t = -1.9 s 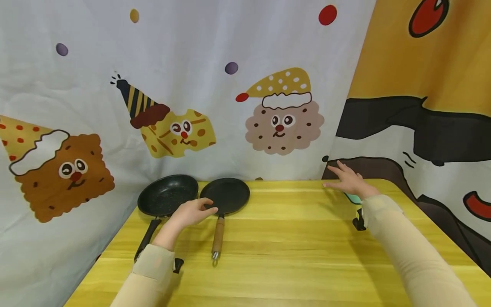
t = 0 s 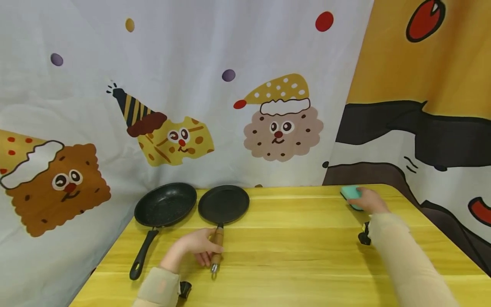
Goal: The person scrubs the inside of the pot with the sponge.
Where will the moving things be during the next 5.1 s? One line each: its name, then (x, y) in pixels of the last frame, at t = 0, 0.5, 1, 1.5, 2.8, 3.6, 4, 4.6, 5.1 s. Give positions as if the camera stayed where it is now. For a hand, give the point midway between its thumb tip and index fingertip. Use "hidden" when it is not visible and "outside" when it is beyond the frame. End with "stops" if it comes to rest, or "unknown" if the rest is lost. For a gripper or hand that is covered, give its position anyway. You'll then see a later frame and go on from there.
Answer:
small black pan with wooden handle: (223, 208) (223, 207) (224, 207) (230, 207) (251, 208) (257, 209) stops
mint green sponge: (352, 196) (347, 197) (340, 194) (326, 191) (309, 190) (298, 192) (290, 195) (279, 200) (275, 206)
left hand: (221, 240) (221, 239) (222, 239) (230, 242) (256, 251) (264, 255) (262, 243) stops
right hand: (355, 195) (349, 194) (341, 192) (327, 189) (308, 189) (297, 193) (290, 196) (281, 203) (276, 210)

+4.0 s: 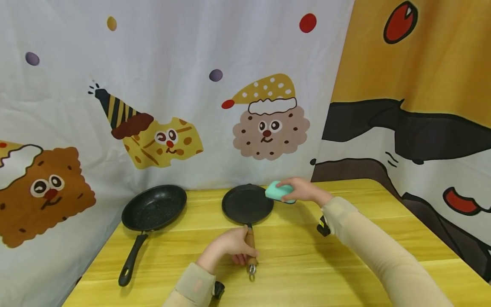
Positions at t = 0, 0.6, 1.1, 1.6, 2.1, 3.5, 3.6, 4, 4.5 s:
small black pan with wooden handle: (248, 207) (247, 207) (247, 208) (246, 207) (244, 207) (243, 201) stops
mint green sponge: (280, 192) (270, 198) (266, 204) (263, 208) (260, 209) (249, 212) (248, 212) stops
right hand: (280, 193) (271, 200) (266, 208) (263, 212) (260, 214) (248, 216) (247, 217) stops

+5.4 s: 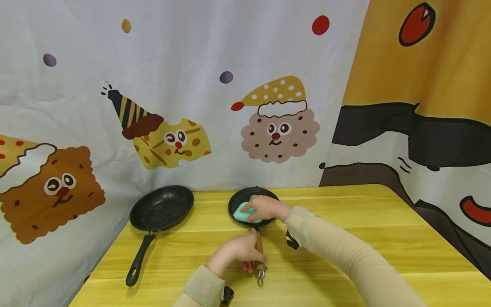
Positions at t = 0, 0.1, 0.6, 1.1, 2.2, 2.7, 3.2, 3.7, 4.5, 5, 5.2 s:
small black pan with wooden handle: (249, 205) (251, 206) (254, 210) (254, 214) (255, 216) (253, 214) (253, 213) stops
mint green sponge: (246, 213) (245, 213) (243, 210) (240, 207) (239, 204) (239, 200) (240, 198) (245, 196) (253, 195) (259, 199) (261, 200)
left hand: (261, 247) (262, 248) (261, 245) (266, 260) (268, 246) stops
right hand: (244, 218) (243, 218) (239, 214) (236, 211) (235, 208) (235, 204) (237, 201) (240, 198) (250, 197) (256, 199) (257, 199)

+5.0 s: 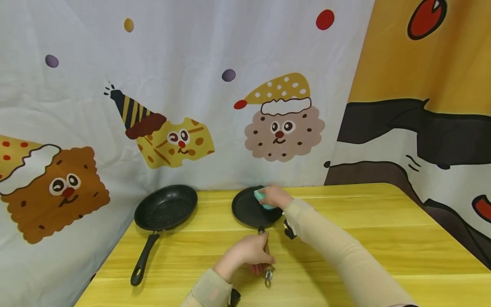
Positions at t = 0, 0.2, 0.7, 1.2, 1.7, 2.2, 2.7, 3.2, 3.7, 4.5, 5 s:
mint green sponge: (263, 199) (265, 200) (271, 203) (276, 205) (279, 208) (280, 209) (280, 213) (279, 215) (279, 217) (272, 218) (268, 218)
right hand: (260, 198) (261, 198) (266, 201) (269, 205) (271, 209) (272, 213) (272, 217) (271, 219) (271, 220) (265, 221) (263, 221)

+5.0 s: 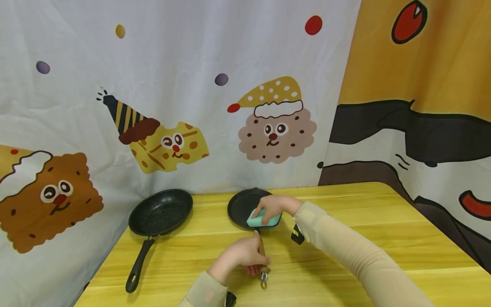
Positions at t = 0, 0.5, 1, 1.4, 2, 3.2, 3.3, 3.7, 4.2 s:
mint green sponge: (263, 219) (259, 218) (254, 217) (250, 217) (248, 217) (242, 213) stops
right hand: (259, 222) (256, 222) (252, 223) (248, 222) (246, 222) (240, 218) stops

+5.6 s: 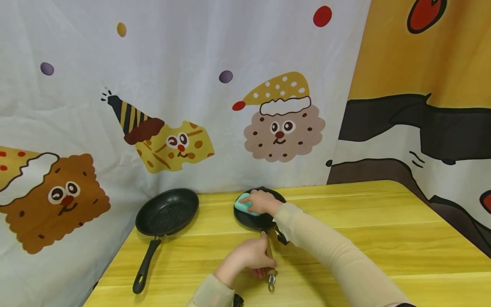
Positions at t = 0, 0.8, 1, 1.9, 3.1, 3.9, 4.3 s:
mint green sponge: (245, 204) (247, 202) (248, 202) (253, 199) (265, 200) (266, 207) (266, 209)
right hand: (243, 207) (246, 206) (246, 206) (252, 201) (263, 202) (263, 209) (263, 212)

